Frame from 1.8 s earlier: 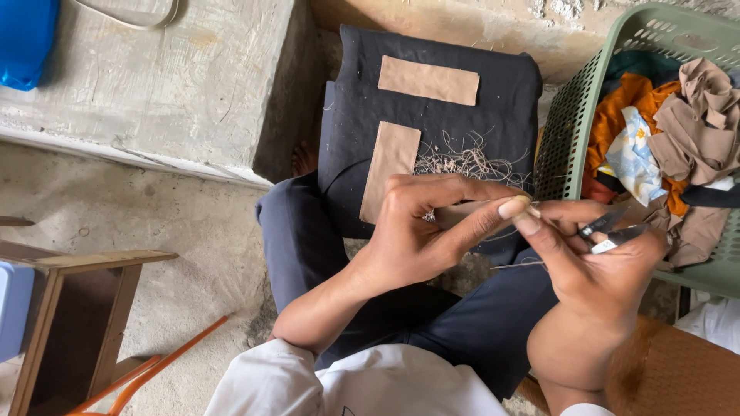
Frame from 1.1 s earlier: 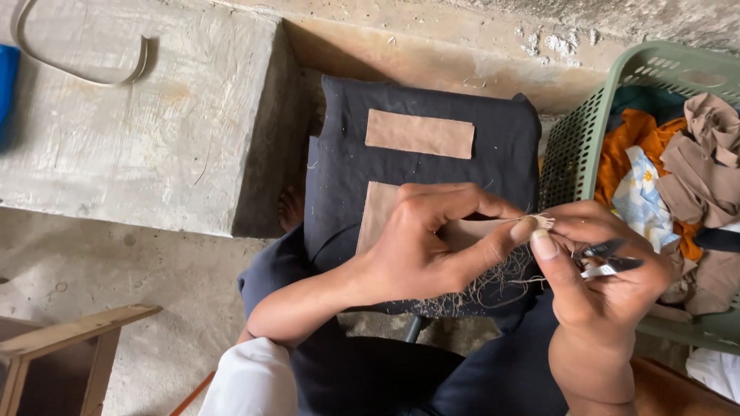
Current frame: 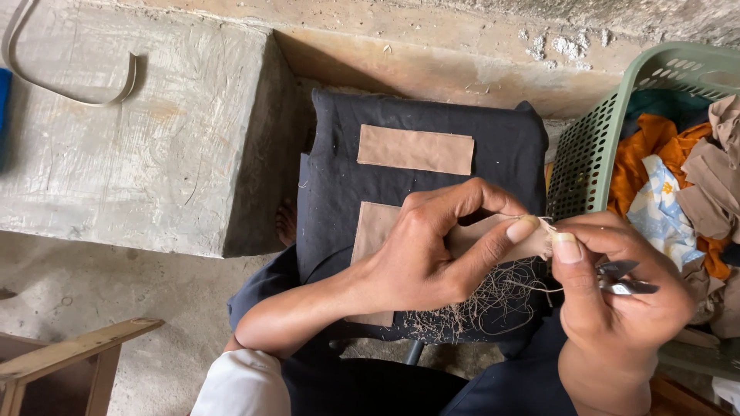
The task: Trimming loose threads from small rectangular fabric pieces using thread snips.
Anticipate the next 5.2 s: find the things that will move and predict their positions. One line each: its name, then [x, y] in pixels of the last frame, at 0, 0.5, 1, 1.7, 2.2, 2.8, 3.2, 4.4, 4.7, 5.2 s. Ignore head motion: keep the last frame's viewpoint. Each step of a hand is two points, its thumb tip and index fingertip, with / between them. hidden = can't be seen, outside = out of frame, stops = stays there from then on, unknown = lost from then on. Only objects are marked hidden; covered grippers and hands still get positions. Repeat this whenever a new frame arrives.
tan fabric piece with frayed edge: [488, 237] [490, 242] [486, 230] [479, 225] [478, 224] [471, 199] [474, 174] stops
thread snips: [622, 278] [634, 260] [631, 253] [613, 256] [603, 254] [596, 234] [596, 225] [618, 237] [615, 244] [611, 248]
left hand: [521, 228]/[524, 218] [521, 236]/[512, 217] [522, 232]/[538, 195] [516, 235]/[525, 191] [512, 234]/[523, 196] [500, 209]/[506, 157] [494, 229]/[524, 211] [502, 201]/[486, 178] [507, 225]/[481, 168] [514, 225]/[490, 150]
right hand: [563, 236]/[553, 242] [558, 235]/[559, 234] [567, 230]/[558, 226] [548, 229]/[547, 227] [547, 217]/[546, 217] [540, 204]/[549, 185] [537, 232]/[525, 222] [558, 224]/[547, 225] [552, 225]/[550, 221] [549, 228]/[602, 229]

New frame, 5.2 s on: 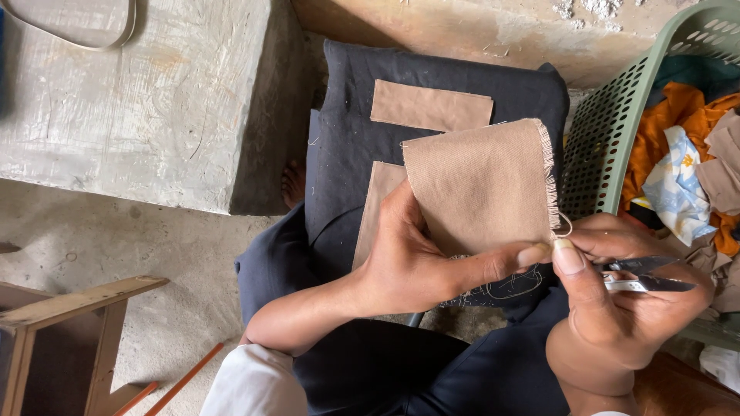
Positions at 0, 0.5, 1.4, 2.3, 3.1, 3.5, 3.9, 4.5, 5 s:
tan fabric piece with frayed edge: [481, 187] [486, 182] [488, 180] [489, 183] [486, 175] [470, 165] [477, 171] [470, 168] [481, 174]
thread snips: [638, 275] [650, 277] [656, 259] [657, 262] [637, 249] [643, 251] [635, 248] [629, 241] [630, 247]
left hand: [531, 255]/[504, 164] [526, 245]/[509, 180] [522, 250]/[496, 163] [523, 251]/[490, 162] [521, 244]/[506, 167] [521, 224]/[504, 191] [518, 234]/[493, 159] [523, 223]/[481, 183] [522, 232]/[487, 165]
right hand: [567, 246]/[629, 253] [574, 245]/[579, 248] [584, 246]/[573, 245] [581, 243]/[577, 243] [572, 228]/[576, 210] [561, 222]/[560, 236] [559, 233]/[557, 229] [561, 211]/[555, 239] [567, 219]/[555, 244]

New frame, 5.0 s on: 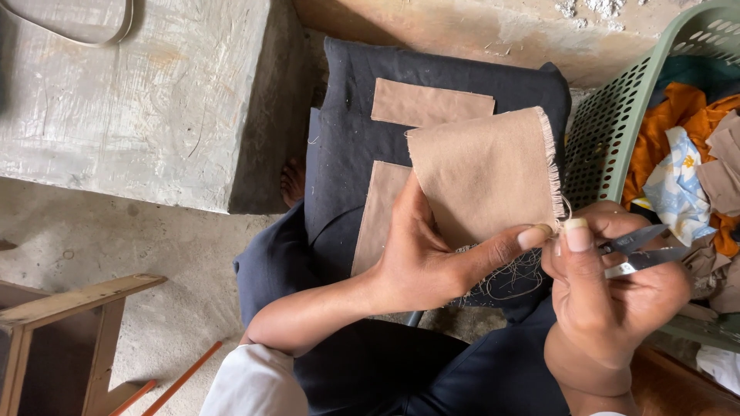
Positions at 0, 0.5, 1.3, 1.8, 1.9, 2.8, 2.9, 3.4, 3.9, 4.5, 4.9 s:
tan fabric piece with frayed edge: [486, 176] [465, 167] [469, 171] [470, 174] [470, 174] [482, 179] [487, 183] [497, 183] [486, 175] [490, 182] [491, 186]
thread snips: [636, 251] [574, 245] [557, 240] [557, 237] [557, 236] [598, 236] [613, 241] [647, 231] [632, 206] [571, 251] [568, 234]
left hand: [528, 236]/[492, 168] [521, 224]/[478, 186] [524, 230]/[483, 172] [529, 227]/[493, 186] [529, 227]/[493, 189] [527, 241]/[502, 167] [530, 243]/[497, 172] [532, 248]/[500, 155] [526, 237]/[494, 161] [527, 242]/[502, 166] [529, 243]/[502, 173]
right hand: [572, 222]/[559, 248] [597, 244]/[541, 251] [574, 237]/[560, 283] [570, 236]/[536, 241] [570, 236]/[535, 236] [575, 242]/[564, 234] [569, 231]/[570, 234] [600, 208]/[592, 229] [627, 244]/[637, 187] [581, 243]/[560, 284] [574, 233]/[535, 252]

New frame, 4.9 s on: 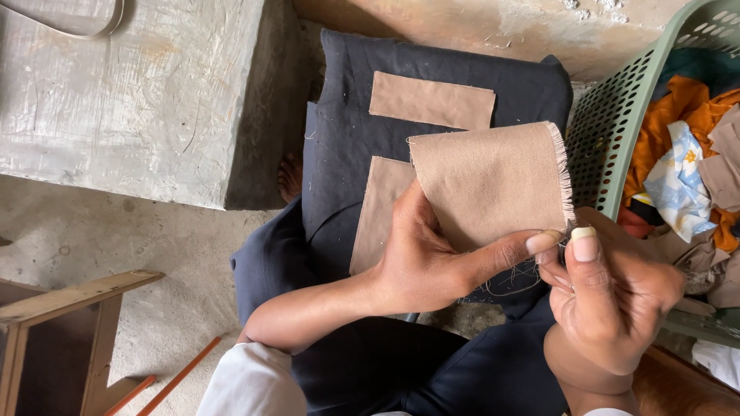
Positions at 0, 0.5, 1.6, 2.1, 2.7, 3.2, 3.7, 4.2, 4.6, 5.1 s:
tan fabric piece with frayed edge: [493, 185] [490, 184] [483, 180] [489, 186] [482, 177] [494, 185] [482, 175] stops
thread snips: [571, 235] [569, 230] [606, 242] [619, 251] [648, 239] [630, 247] [645, 242] [632, 251] [625, 249] [639, 248]
right hand: [577, 233]/[537, 252] [577, 231]/[543, 268] [571, 229]/[561, 226] [570, 228]/[563, 270] [600, 237]/[602, 215] [578, 217]/[574, 255] [599, 232]/[586, 213] [581, 218]/[567, 245] [583, 229]/[573, 214] [588, 219]/[574, 226]

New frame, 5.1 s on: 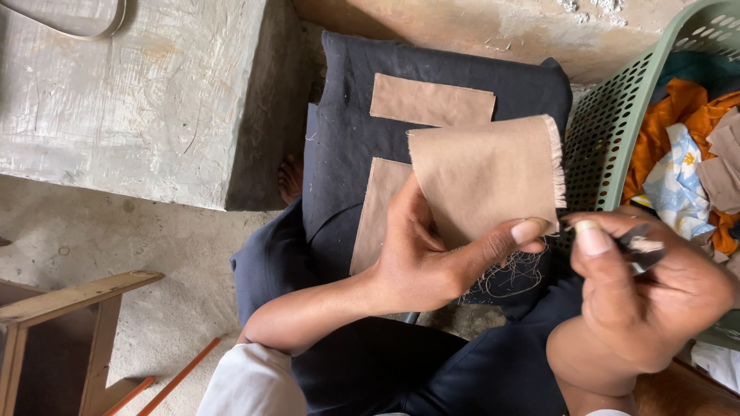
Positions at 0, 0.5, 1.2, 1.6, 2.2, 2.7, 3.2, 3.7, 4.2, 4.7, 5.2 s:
tan fabric piece with frayed edge: [488, 177] [482, 168] [474, 167] [473, 156] [550, 177] [516, 211] [521, 217] [509, 204] [518, 222] [512, 215] [473, 169]
thread snips: [639, 250] [647, 248] [634, 277] [601, 258] [676, 231] [629, 243] [657, 232] [690, 221] [661, 227] [693, 225] [736, 215]
left hand: [526, 236]/[515, 184] [527, 232]/[512, 170] [515, 200]/[491, 182] [517, 200]/[443, 230] [534, 275]/[540, 228] [517, 195]/[522, 173] [518, 202]/[529, 185] [508, 184]/[510, 172] [522, 202]/[526, 190] [513, 195]/[516, 183] [454, 104]/[473, 118]
right hand: [589, 220]/[575, 228] [581, 222]/[597, 217] [555, 238]/[566, 249] [576, 265]/[558, 219] [587, 199]/[608, 203] [558, 220]/[563, 211] [576, 197]/[585, 208] [624, 172]/[612, 196] [598, 194]/[583, 184] [618, 188]/[610, 202] [686, 170]/[670, 202]

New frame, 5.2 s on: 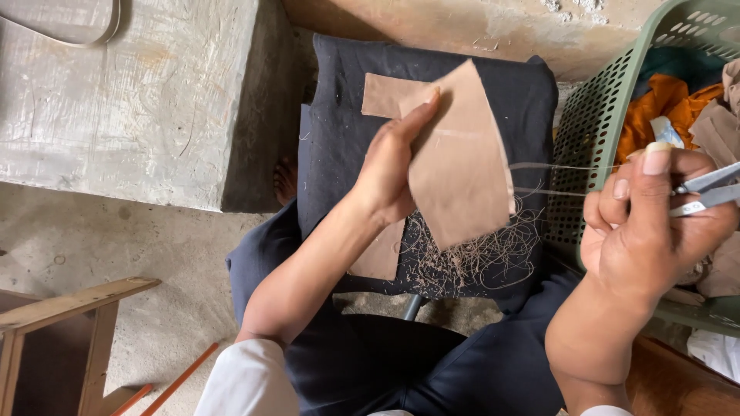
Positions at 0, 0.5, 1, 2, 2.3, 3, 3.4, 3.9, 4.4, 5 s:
tan fabric piece with frayed edge: [460, 159] [490, 189] [467, 198] [462, 186] [463, 190] [438, 181] [443, 186] [441, 177] [428, 171] [412, 165]
thread snips: [708, 192] [631, 164] [658, 158] [560, 177] [545, 178] [520, 168] [523, 160] [610, 126] [511, 163] [488, 173]
left hand: [439, 97]/[459, 110] [481, 169]/[476, 189] [488, 201]/[514, 164] [481, 204]/[442, 224] [459, 211]/[464, 193] [441, 151]/[450, 142] [457, 153]/[458, 148] [436, 147]/[445, 144] [431, 132]/[441, 143] [381, 94]/[428, 123]
right hand: [659, 151]/[647, 183] [571, 151]/[566, 168] [600, 143]/[596, 162] [515, 177]/[513, 174] [491, 186]/[496, 180] [473, 168]/[475, 157] [476, 156]/[474, 172] [573, 109]/[568, 121] [467, 190]/[458, 155] [444, 188]/[447, 186]

